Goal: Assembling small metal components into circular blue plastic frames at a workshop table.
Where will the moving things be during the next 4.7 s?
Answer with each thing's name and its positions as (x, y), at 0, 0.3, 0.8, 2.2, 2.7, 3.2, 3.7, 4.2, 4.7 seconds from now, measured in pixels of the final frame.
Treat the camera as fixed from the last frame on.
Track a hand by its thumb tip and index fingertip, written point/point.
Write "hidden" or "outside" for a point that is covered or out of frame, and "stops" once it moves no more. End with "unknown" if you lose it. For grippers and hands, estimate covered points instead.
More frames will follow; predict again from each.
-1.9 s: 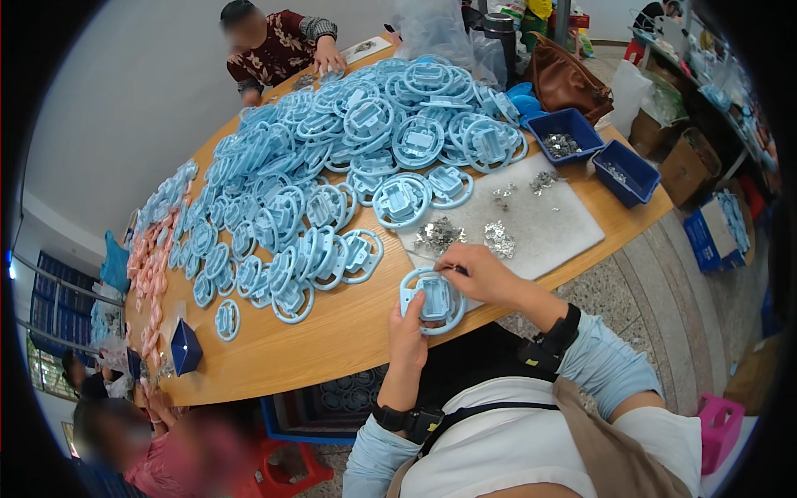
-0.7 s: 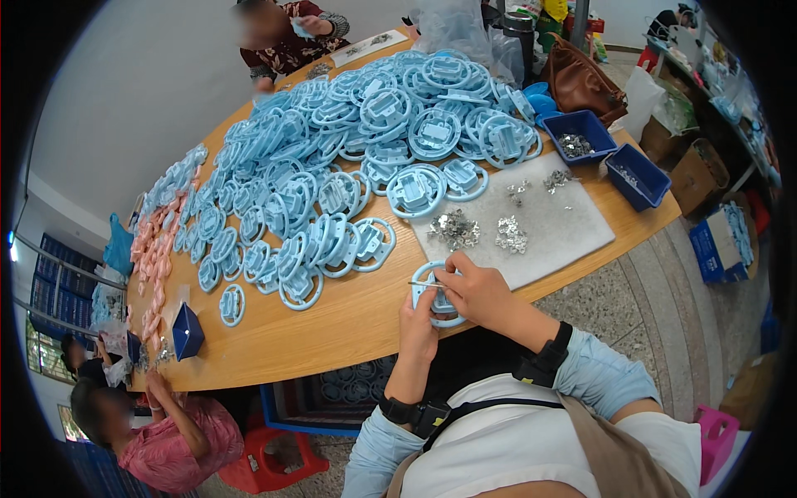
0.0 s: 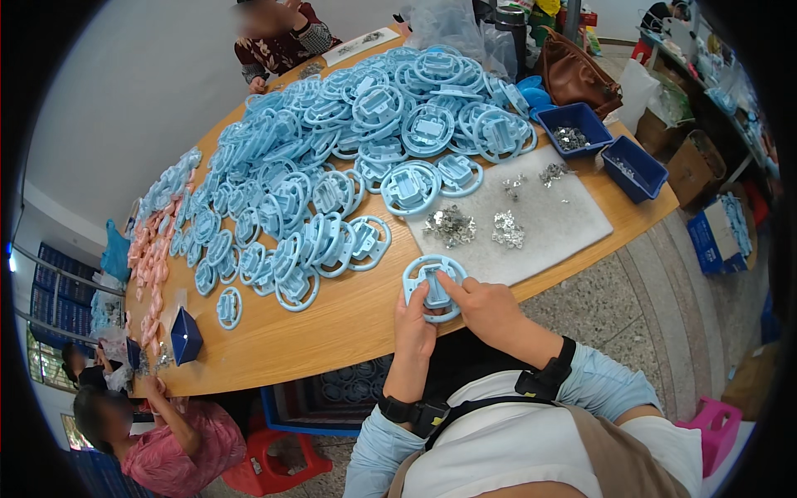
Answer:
round blue plastic frame: (435, 288) (435, 289) (438, 290) (450, 289) stops
thin metal screwdriver: (438, 286) (436, 290) (468, 265) (512, 176) (515, 216) (467, 263) (461, 269) (450, 275) (450, 281)
left hand: (422, 283)/(424, 272) (425, 285)/(424, 275) (411, 278)/(426, 272) (435, 274)/(441, 273) (438, 270)/(446, 271) (438, 270)/(448, 271) stops
right hand: (463, 304)/(445, 275) (456, 305)/(440, 272) (463, 276)/(455, 261) (516, 185)/(518, 185) (508, 222)/(508, 219) (470, 275)/(465, 270) (473, 277)/(468, 270) (468, 285)/(466, 277) (464, 286)/(461, 277)

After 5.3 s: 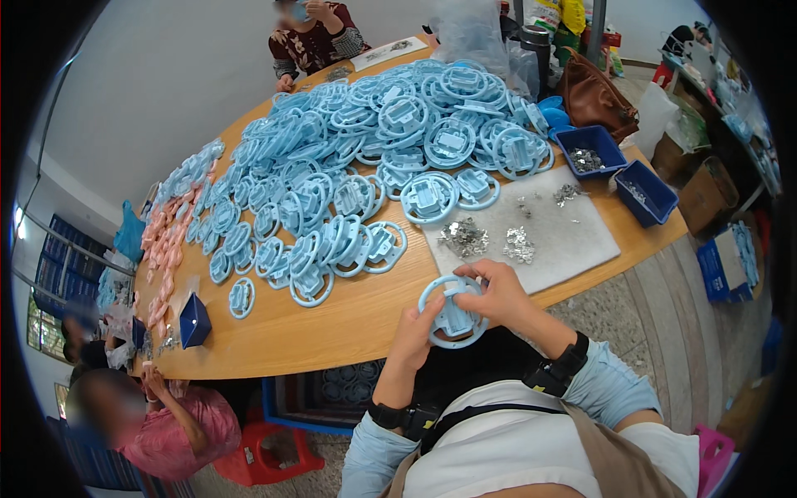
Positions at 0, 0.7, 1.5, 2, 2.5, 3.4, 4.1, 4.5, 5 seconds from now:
round blue plastic frame: (382, 247) (393, 297) (419, 330) (448, 299) (450, 307) (451, 308) (446, 299) (446, 299) (439, 296)
round blue plastic frame: (355, 250) (364, 275) (366, 297) stops
thin metal screwdriver: (470, 281) (479, 260) (487, 240) (465, 275) (452, 293) (462, 275) (454, 297) stops
left hand: (441, 296)/(450, 296) (324, 394)/(333, 391) (404, 329)/(405, 320) (440, 297)/(439, 289) (440, 290)/(444, 287) (442, 288)/(446, 284) (440, 289)/(440, 285) (440, 290)/(439, 286) (432, 288)/(433, 281)
right hand: (461, 297)/(461, 273) (412, 349)/(417, 324) (494, 250)/(494, 246) (464, 279)/(464, 271) (460, 298)/(457, 289) (461, 290)/(457, 286) (474, 308)/(462, 283) (472, 315)/(455, 286) (469, 307)/(457, 279)

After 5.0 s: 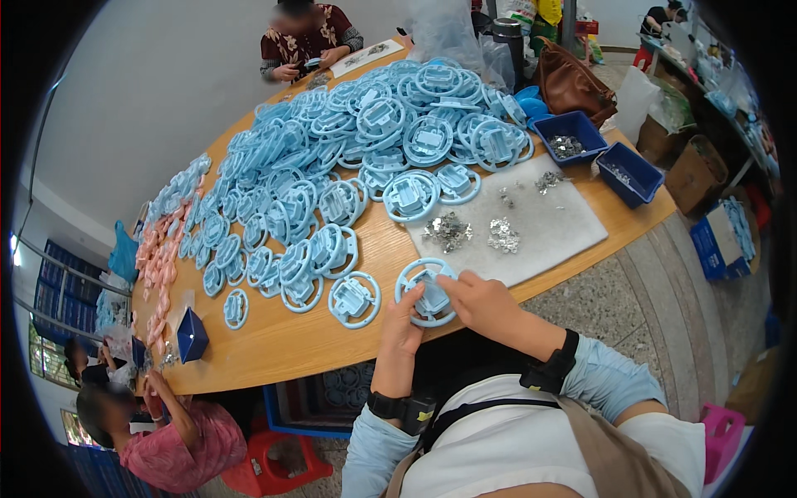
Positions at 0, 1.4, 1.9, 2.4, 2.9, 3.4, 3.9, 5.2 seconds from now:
round blue plastic frame: (427, 293) (436, 287) (436, 295) (436, 293) (439, 292) (437, 293) (438, 294) (448, 293)
thin metal screwdriver: (441, 289) (445, 259) (427, 281) (426, 283) (451, 288) (446, 292) (442, 293) (474, 269)
left hand: (419, 286)/(420, 278) (428, 286)/(423, 273) (426, 286)/(423, 278) (429, 285)/(428, 276) (427, 289)/(425, 274) (429, 289)/(426, 275) (428, 290)/(426, 278) (427, 280)/(442, 276)
right hand: (457, 301)/(443, 274) (445, 269)/(446, 261) (443, 286)/(437, 274) (443, 282)/(440, 274) (465, 298)/(450, 274) (461, 305)/(447, 276) (462, 311)/(448, 281) (475, 275)/(468, 264)

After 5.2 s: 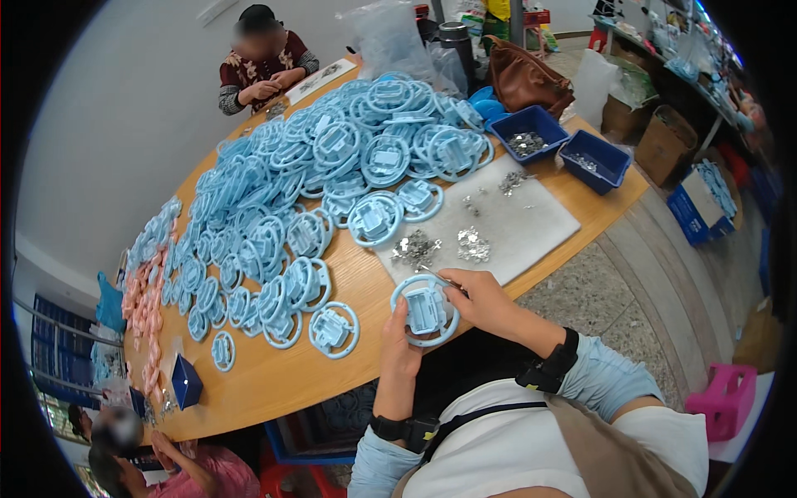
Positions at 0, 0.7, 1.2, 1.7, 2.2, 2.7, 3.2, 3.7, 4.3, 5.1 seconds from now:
round blue plastic frame: (425, 310) (389, 317) (384, 338) (403, 321) (408, 321) (402, 312) (411, 313) (412, 312) (411, 313) (381, 382)
thin metal screwdriver: (447, 283) (313, 223) (404, 202) (467, 191) (458, 198) (418, 238) (419, 285) (410, 294) (406, 303) (376, 358)
left hand: (402, 300)/(416, 294) (368, 306)/(378, 293) (361, 314)/(367, 307) (381, 310)/(389, 306) (388, 310)/(393, 305) (381, 300)/(387, 296) (391, 297)/(400, 294) (393, 297)/(402, 292) (394, 299)/(401, 295) (367, 370)/(370, 360)
right hand: (449, 289)/(441, 278) (346, 240)/(340, 230) (270, 177)/(269, 171) (479, 192)/(473, 190) (470, 200)/(473, 198) (423, 248)/(425, 242) (414, 298)/(417, 290) (415, 300)/(415, 294) (415, 307)/(412, 295) (379, 373)/(367, 352)

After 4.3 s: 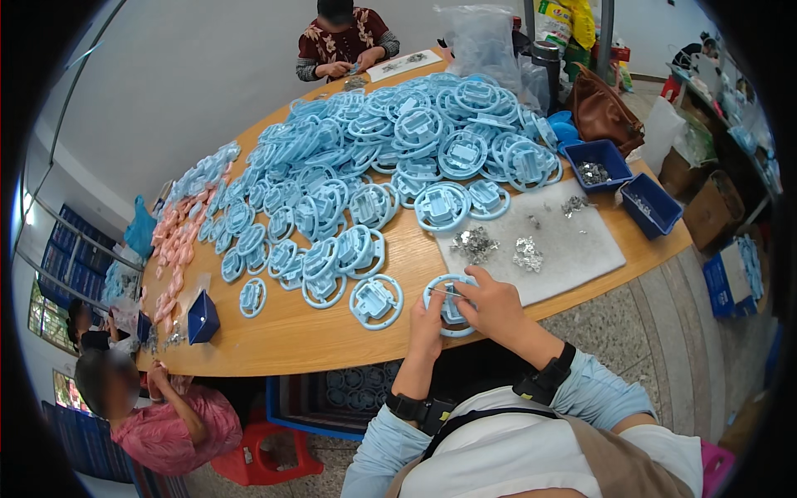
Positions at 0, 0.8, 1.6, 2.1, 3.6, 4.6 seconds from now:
round blue plastic frame: (453, 305) (408, 364) hidden hidden hidden hidden
round blue plastic frame: (376, 301) (376, 301) (384, 344) (422, 319) (453, 309) (451, 314)
thin metal screwdriver: (453, 294) (412, 339) (406, 309) (484, 252) (460, 283) (465, 287)
left hand: (441, 288)/(447, 286) (398, 349)/(402, 341) (395, 357)/(356, 335) (426, 320)/(421, 309) (442, 291)/(445, 287) (444, 292)/(447, 289)
right hand: (461, 300)/(460, 287) (411, 354)/(404, 331) (400, 331)/(412, 331) (492, 262)/(492, 260) (464, 291)/(459, 279) (464, 299)/(462, 295)

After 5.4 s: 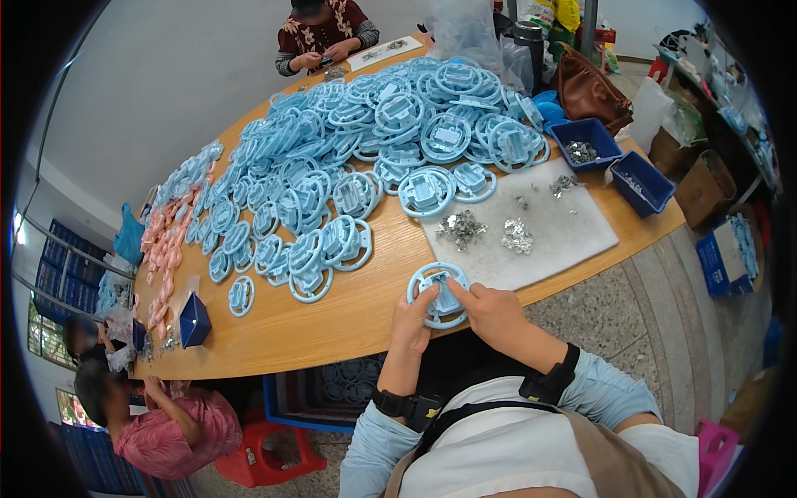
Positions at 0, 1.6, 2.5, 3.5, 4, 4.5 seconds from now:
thin metal screwdriver: (447, 291) (498, 213) (441, 269) (457, 289) stops
right hand: (471, 307)/(452, 283) (507, 223)/(504, 222) (458, 280)/(455, 270) (475, 302)/(461, 279) stops

